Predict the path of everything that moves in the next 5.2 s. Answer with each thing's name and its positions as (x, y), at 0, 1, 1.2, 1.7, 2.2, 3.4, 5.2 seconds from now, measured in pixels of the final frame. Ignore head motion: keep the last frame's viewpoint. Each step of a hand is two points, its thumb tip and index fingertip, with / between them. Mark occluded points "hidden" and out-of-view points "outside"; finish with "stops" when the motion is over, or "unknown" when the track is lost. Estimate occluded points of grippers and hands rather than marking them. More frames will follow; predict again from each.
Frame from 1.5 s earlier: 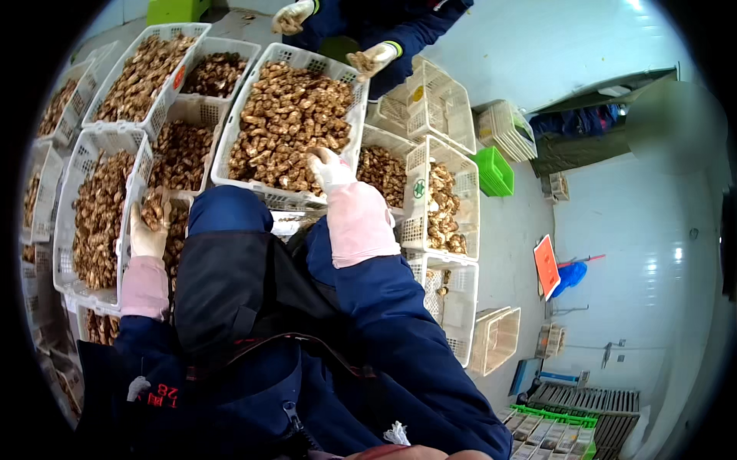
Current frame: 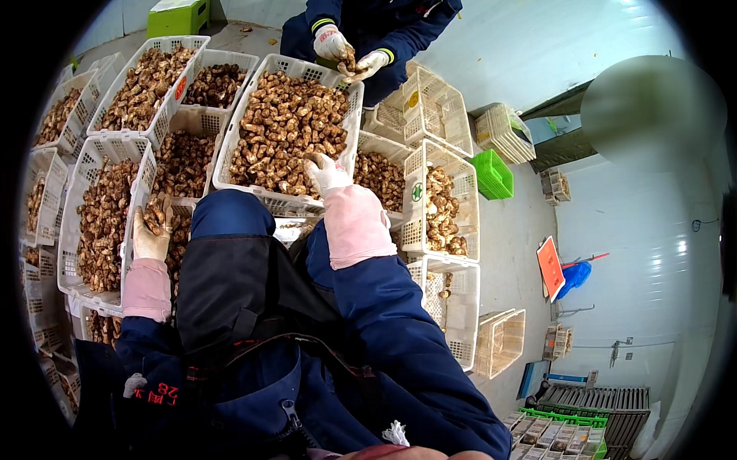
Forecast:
handful of brown mushrooms: (155, 216) (161, 202) (173, 171) (163, 194) (184, 222) (168, 168) (181, 188)
left hand: (140, 209)/(151, 197) (142, 192)/(157, 182) (147, 167)/(168, 152) (145, 187)/(166, 170) (167, 209)/(180, 203) (150, 163)/(168, 151) (160, 182)/(180, 171)
right hand: (306, 164)/(311, 157) (314, 163)/(320, 153) (402, 140)/(413, 133) (326, 145)/(329, 136) (332, 150)/(337, 141) (341, 144)/(342, 133) (328, 149)/(327, 141)

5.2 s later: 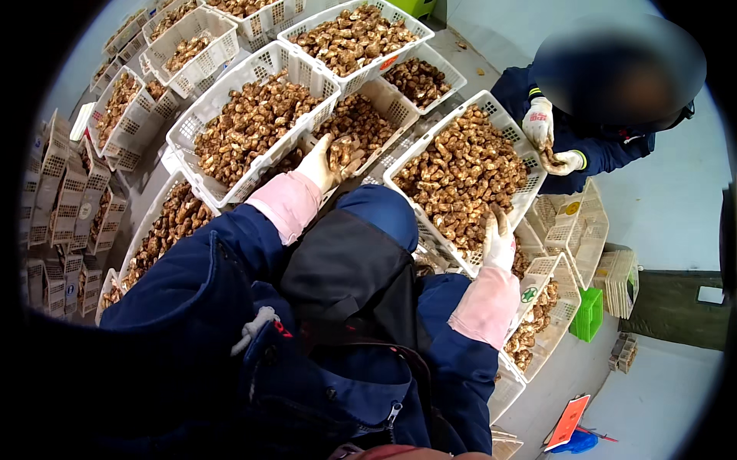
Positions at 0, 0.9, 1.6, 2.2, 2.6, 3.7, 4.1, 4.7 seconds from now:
brown mushroom: hidden hidden hidden hidden hidden (476, 180) (469, 194) (489, 192)
left hand: (328, 135)/(351, 139) (455, 122)/(466, 130) (450, 129)/(461, 133) (451, 133)/(460, 137) (459, 140)/(465, 141) (476, 186)/(476, 167) (448, 194)/(475, 173) (490, 208)/(494, 187)
right hand: (491, 215)/(493, 206) (497, 218)/(517, 205) (483, 234)/(485, 218) (440, 232)/(441, 212) (476, 201)/(478, 200) (465, 203)/(495, 179) (472, 204)/(479, 194) (501, 209)/(490, 202)

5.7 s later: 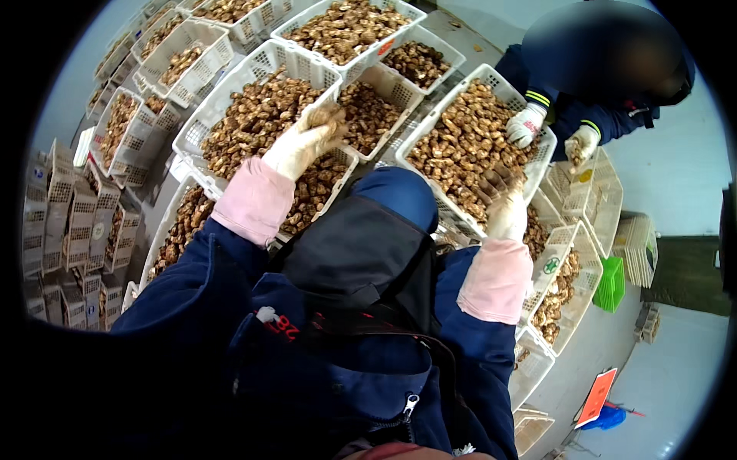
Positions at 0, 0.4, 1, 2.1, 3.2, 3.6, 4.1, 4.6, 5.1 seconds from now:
brown mushroom: (324, 115) (309, 135) hidden hidden hidden hidden hidden hidden hidden
brown mushroom: hidden hidden hidden (508, 165) (509, 152) (563, 207) (536, 301) hidden hidden
left hand: (330, 126)/(336, 104) (314, 135)/(319, 125) (435, 62)/(447, 60) (492, 162)/(495, 156) (503, 155)/(499, 149) (500, 150)/(499, 158) (485, 151)/(492, 157) (400, 115)/(410, 115) (418, 63)/(425, 57)
right hand: (525, 175)/(503, 165) (525, 179)/(509, 172) (512, 191)/(518, 182) (515, 171)/(509, 167) (502, 156)/(518, 145) (557, 209)/(566, 201) (534, 303)/(543, 302) (492, 199)/(523, 177) (528, 199)/(535, 190)

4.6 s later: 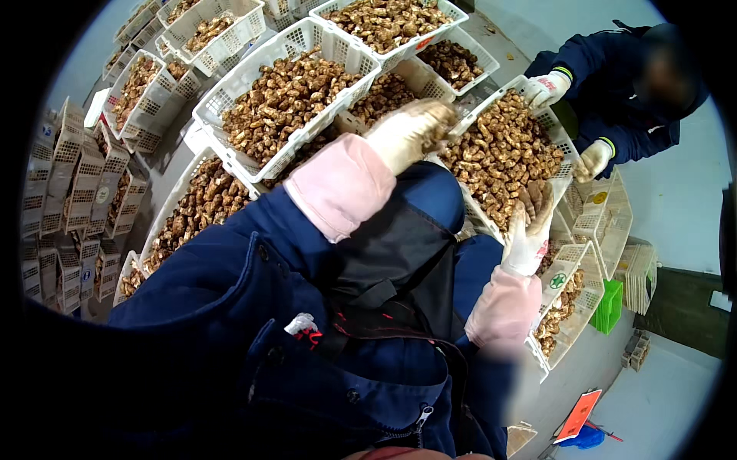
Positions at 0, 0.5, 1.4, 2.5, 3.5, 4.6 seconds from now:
brown mushroom: hidden hidden hidden (528, 163) (520, 147) (525, 160)
left hand: (442, 110)/(450, 111) (471, 61)/(474, 56) (504, 120)/(511, 120) (525, 167)/(518, 160) (524, 151)/(518, 142) (533, 161)/(532, 163)
right hand: (519, 206)/(550, 189) (545, 208)/(551, 201) (515, 191)/(526, 185) (530, 174)/(549, 158) (503, 224)/(510, 201) (509, 176)/(526, 162)

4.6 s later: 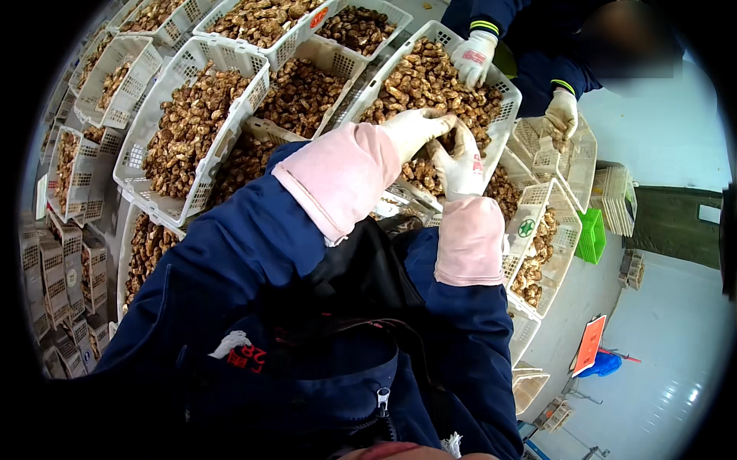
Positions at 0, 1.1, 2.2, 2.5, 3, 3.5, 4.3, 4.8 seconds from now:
brown mushroom: (444, 118) (259, 145) hidden hidden hidden hidden hidden hidden
brown and white mushroom: hidden hidden hidden hidden hidden hidden (444, 110) (398, 65)
left hand: (453, 117)/(455, 119) (235, 123)/(266, 117) (379, 72)/(392, 75) (387, 75)/(400, 79) (392, 77)/(405, 79) (418, 100)/(419, 93) (435, 124)/(434, 127) (401, 84)/(408, 86)
right hand: (431, 141)/(449, 119) (465, 130)/(475, 115) (439, 154)/(454, 144) (438, 159)/(448, 149) (428, 160)/(445, 148) (457, 129)/(458, 128) (442, 119)/(452, 103) (413, 177)/(426, 153)

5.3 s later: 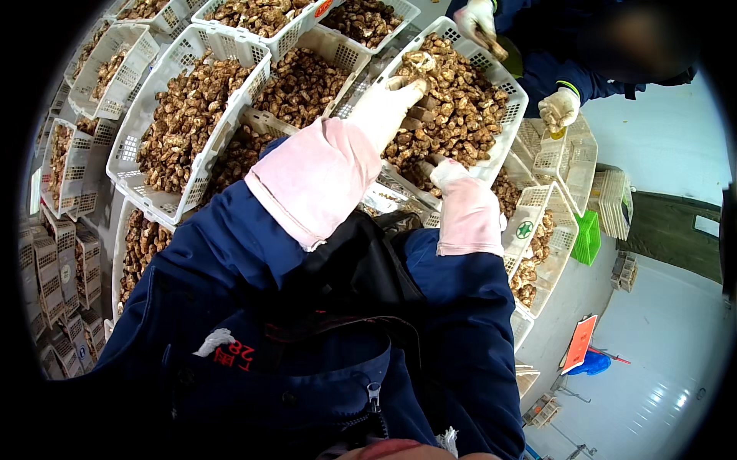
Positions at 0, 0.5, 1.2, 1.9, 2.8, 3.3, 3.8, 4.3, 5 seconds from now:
brown and white mushroom: (417, 66) (437, 86) (395, 56) hidden hidden hidden hidden hidden hidden
brown and white mushroom: hidden (460, 126) (421, 76) hidden hidden hidden hidden hidden hidden
left hand: (422, 86)/(426, 85) (437, 105)/(438, 98) (396, 87)/(403, 75) (373, 71)/(389, 68) (384, 83)/(395, 79) (386, 84)/(399, 80) (383, 83)/(395, 79) (392, 89)/(398, 84) (413, 86)/(413, 85)
right hand: (418, 166)/(435, 153) (448, 140)/(461, 118) (451, 123)/(480, 104) (450, 141)/(458, 133) (416, 171)/(427, 156) (419, 182)/(417, 158) (409, 174)/(415, 164) (427, 137)/(432, 130) (413, 141)/(420, 127)

